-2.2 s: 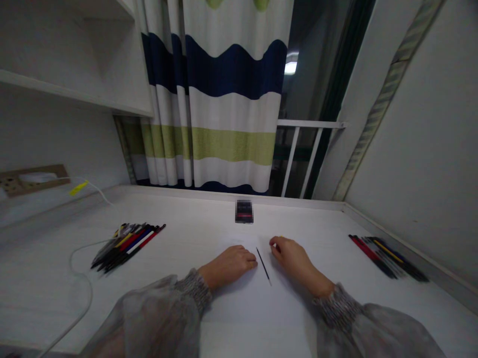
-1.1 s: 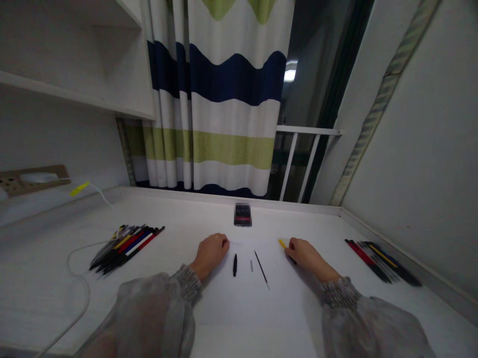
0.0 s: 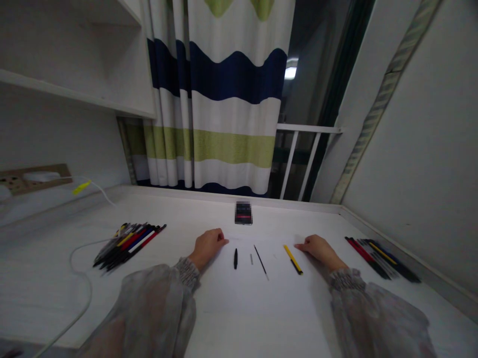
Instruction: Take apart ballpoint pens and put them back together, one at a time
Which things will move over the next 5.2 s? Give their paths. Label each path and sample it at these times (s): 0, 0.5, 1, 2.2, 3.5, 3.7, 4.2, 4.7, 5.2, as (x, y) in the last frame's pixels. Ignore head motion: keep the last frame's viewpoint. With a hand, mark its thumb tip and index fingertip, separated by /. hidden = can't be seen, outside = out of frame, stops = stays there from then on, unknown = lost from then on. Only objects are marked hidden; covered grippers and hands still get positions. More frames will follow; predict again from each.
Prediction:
black pen grip section: (235, 259) (235, 259) (235, 259) (235, 259) (235, 259) (235, 259) (239, 247) (234, 229) (236, 229)
thin black ink refill: (261, 262) (261, 262) (261, 262) (258, 243) (249, 246) (249, 245) (251, 242) (247, 248) (247, 245)
small metal pen spring: (251, 259) (251, 259) (251, 259) (245, 229) (243, 234) (244, 235) (246, 232) (241, 241) hidden
left hand: (226, 240)/(222, 241) (226, 237)/(221, 239) (243, 245)/(238, 247) (242, 231)/(242, 230) (250, 238)/(248, 242) (250, 239)/(249, 236) (243, 249)/(234, 253) (236, 223)/(236, 232) (240, 226)/(239, 232)
right hand: (296, 245)/(303, 251) (294, 242)/(301, 247) (278, 237)/(278, 241) (265, 255)/(262, 255) (255, 256)/(252, 259) (255, 255)/(253, 258) (257, 253)/(254, 256) (256, 259)/(251, 261) (256, 256)/(252, 260)

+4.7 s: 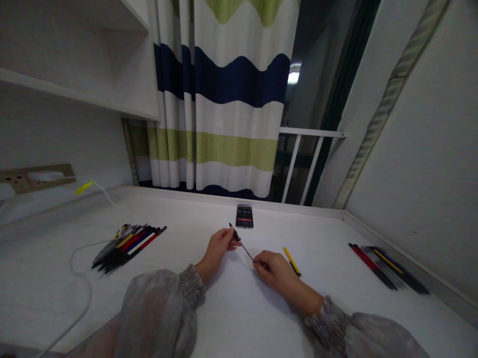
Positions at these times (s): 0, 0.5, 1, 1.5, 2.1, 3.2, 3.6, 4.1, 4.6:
yellow pen barrel with black clip: (292, 261) (292, 261) hidden hidden hidden (283, 251) (267, 249) (256, 256) (256, 252)
black pen grip section: (235, 234) (238, 233) (248, 255) (252, 255) (239, 246) (237, 246) (235, 244) (238, 247) (238, 248)
thin black ink refill: (249, 254) (250, 251) (256, 254) (258, 254) (247, 238) (243, 238) (241, 235) (245, 237) (244, 239)
left hand: (237, 226)/(237, 235) (241, 229)/(240, 236) (253, 258)/(249, 255) (250, 258)/(258, 258) (247, 249)/(249, 248) (249, 246)/(247, 250) (246, 243)/(246, 247) (250, 247)/(249, 251) (253, 250)/(250, 248)
right hand: (257, 265)/(252, 267) (257, 261)/(253, 265) (262, 253)/(258, 256) (260, 253)/(257, 251) (275, 257)/(273, 259) (287, 250)/(291, 252) (273, 250)/(271, 253) (261, 257)/(259, 259) (262, 255)/(261, 256)

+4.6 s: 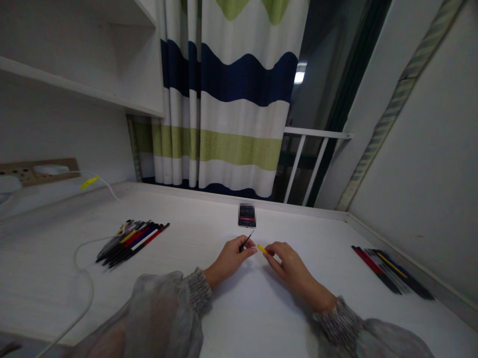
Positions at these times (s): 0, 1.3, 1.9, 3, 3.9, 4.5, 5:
black pen grip section: (242, 247) (250, 253) (251, 256) stops
left hand: (256, 249)/(254, 247) (250, 259)/(253, 256) (250, 259)/(254, 259) stops

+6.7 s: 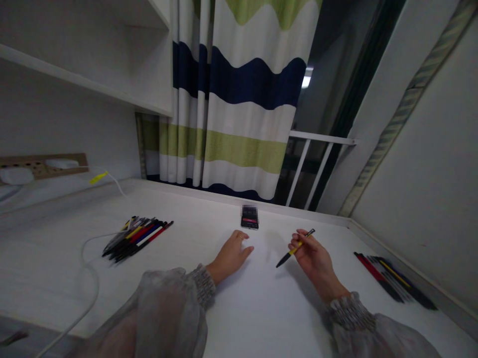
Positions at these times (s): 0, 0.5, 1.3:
yellow pen barrel with black clip: (302, 242) (316, 248) (317, 247)
black pen grip section: (284, 260) (297, 269) (298, 267)
white sheet of paper: (258, 278) (260, 281) (265, 288)
left hand: (251, 249)/(250, 240) (249, 260)/(240, 243) (253, 269)/(241, 249)
right hand: (302, 234)/(300, 234) (323, 232)/(312, 235) (327, 232)/(315, 237)

